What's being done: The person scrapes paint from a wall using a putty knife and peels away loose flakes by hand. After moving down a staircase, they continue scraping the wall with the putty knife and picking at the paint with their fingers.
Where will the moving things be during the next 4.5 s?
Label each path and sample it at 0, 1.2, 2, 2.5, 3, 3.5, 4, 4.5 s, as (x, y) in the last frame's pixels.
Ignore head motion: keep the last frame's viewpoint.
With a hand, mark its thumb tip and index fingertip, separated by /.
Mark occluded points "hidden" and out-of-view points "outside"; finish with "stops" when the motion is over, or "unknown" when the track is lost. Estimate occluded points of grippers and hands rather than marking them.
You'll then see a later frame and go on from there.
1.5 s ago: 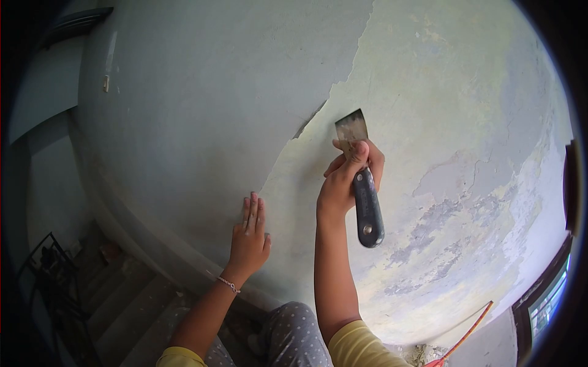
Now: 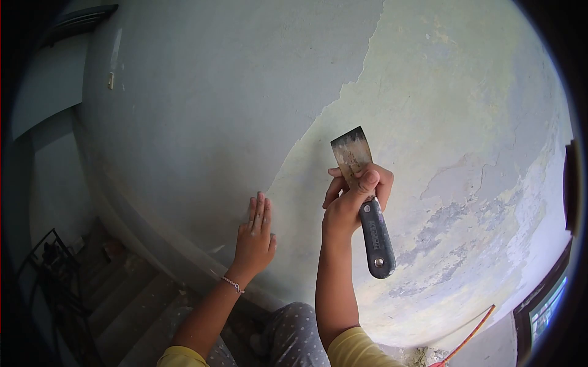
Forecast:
putty knife with black handle: (365, 197) (337, 169) (341, 190) (336, 169) (350, 168) (344, 163) (372, 147) (373, 84)
right hand: (379, 173)/(360, 170) (346, 142)/(331, 148) (343, 160)/(330, 162) (327, 139)/(316, 153) (342, 131)/(331, 140) (334, 129)/(324, 138) (354, 113)/(344, 150) (351, 50)/(355, 70)

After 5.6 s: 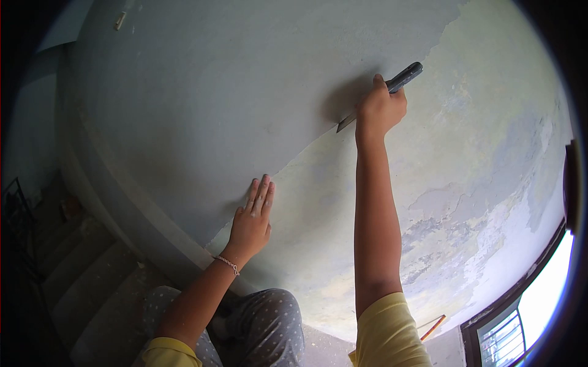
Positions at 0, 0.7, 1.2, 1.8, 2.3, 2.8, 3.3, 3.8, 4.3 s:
putty knife with black handle: (380, 94) (379, 94) (381, 94) (388, 87) (400, 81) (408, 69) (419, 58) (429, 53) (454, 50)
right hand: (377, 79)/(374, 88) (378, 78)/(375, 87) (379, 78)/(375, 88) (386, 73)/(383, 84) (399, 66)/(395, 78) (406, 57)/(404, 69) (418, 50)/(416, 59) (428, 45)/(425, 53) (454, 40)/(451, 46)

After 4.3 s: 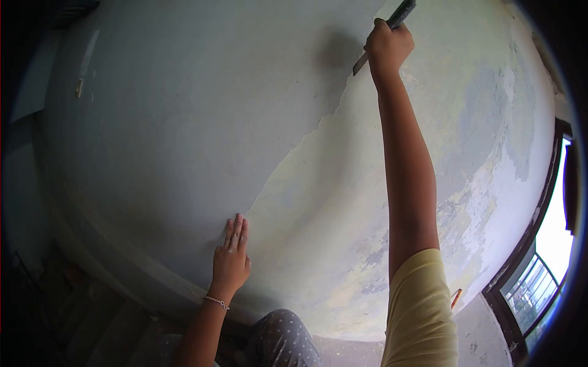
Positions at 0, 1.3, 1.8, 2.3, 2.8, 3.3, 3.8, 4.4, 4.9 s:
putty knife with black handle: (384, 35) (325, 227) (285, 258) (288, 263) (285, 268) (287, 268) (341, 259) (446, 130) (439, 108)
left hand: (242, 253)/(244, 219) (256, 262)/(253, 243) (261, 266)/(260, 270) (269, 267)/(265, 271) (272, 268)/(272, 271) (270, 268)/(268, 274) (297, 273)/(295, 273) (267, 257)/(266, 258) (251, 247)/(251, 248)
right hand: (380, 25)/(379, 32) (324, 220)/(308, 228) (291, 240)/(283, 254) (296, 247)/(285, 254) (299, 250)/(289, 257) (301, 250)/(289, 253) (394, 230)/(382, 243) (497, 176)/(480, 172) (473, 123)/(462, 130)

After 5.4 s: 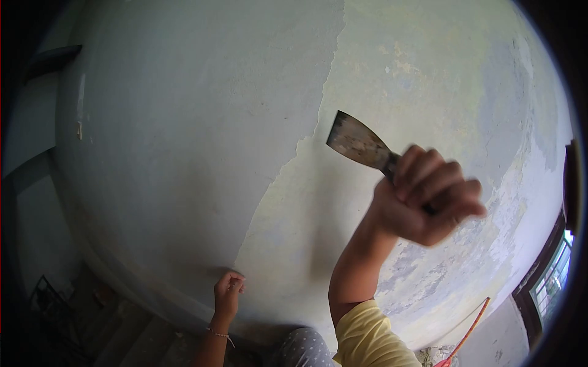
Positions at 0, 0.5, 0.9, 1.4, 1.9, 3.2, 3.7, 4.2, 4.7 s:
putty knife with black handle: (390, 165) (374, 148) (378, 154) (407, 177) (376, 146) (350, 127) (401, 181) (355, 166) (379, 190)
right hand: (482, 215)/(442, 204) (448, 151)/(415, 164) (437, 153)/(420, 170) (478, 215)/(455, 222) (434, 148)/(423, 166) (405, 111)/(394, 138) (461, 214)/(447, 223) (402, 172)/(392, 189) (435, 225)/(417, 232)

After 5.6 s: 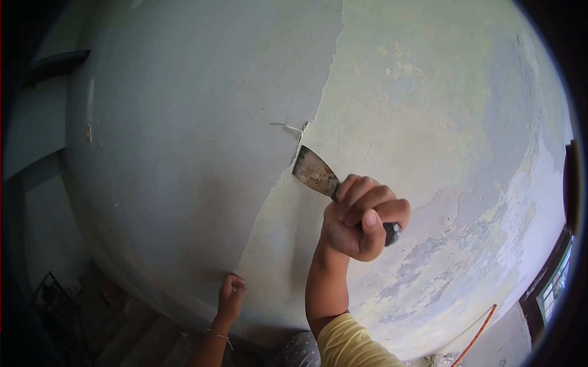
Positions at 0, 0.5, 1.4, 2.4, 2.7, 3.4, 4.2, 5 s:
putty knife with black handle: (342, 194) (344, 194) (349, 215) (325, 205) (318, 207) (333, 239) (388, 311) (410, 316)
left hand: (244, 287)/(242, 284) (244, 288)/(241, 283) (245, 288)/(242, 283) (244, 289)/(242, 284) (245, 288)/(242, 284) (244, 288)/(242, 284) (288, 182)/(278, 176) (283, 170)/(281, 168)
right hand: (372, 211)/(374, 221) (383, 227)/(380, 234) (388, 253)/(385, 254) (356, 226)/(358, 233) (342, 233)/(346, 237) (367, 284)/(363, 283) (422, 332)/(415, 331) (438, 330)/(431, 331)

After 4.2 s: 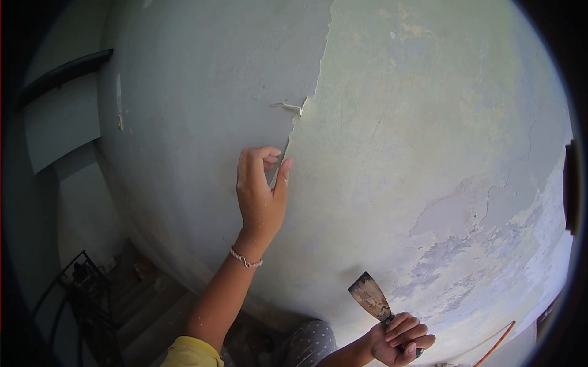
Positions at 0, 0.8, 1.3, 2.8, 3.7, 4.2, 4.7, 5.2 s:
putty knife with black handle: (387, 317) (414, 326) (420, 329) (409, 329) stops
left hand: (287, 161)/(276, 155) (284, 148)/(281, 147) (303, 156)/(307, 156) (292, 171)/(295, 168) (276, 167)/(275, 164) (269, 168)/(269, 158) (278, 158)/(277, 157) (261, 158)/(262, 157)
right hand: (417, 350)/(410, 346) (439, 349)/(432, 348) (445, 353)/(438, 352) (435, 350)/(429, 349) (434, 348)/(429, 347) stops

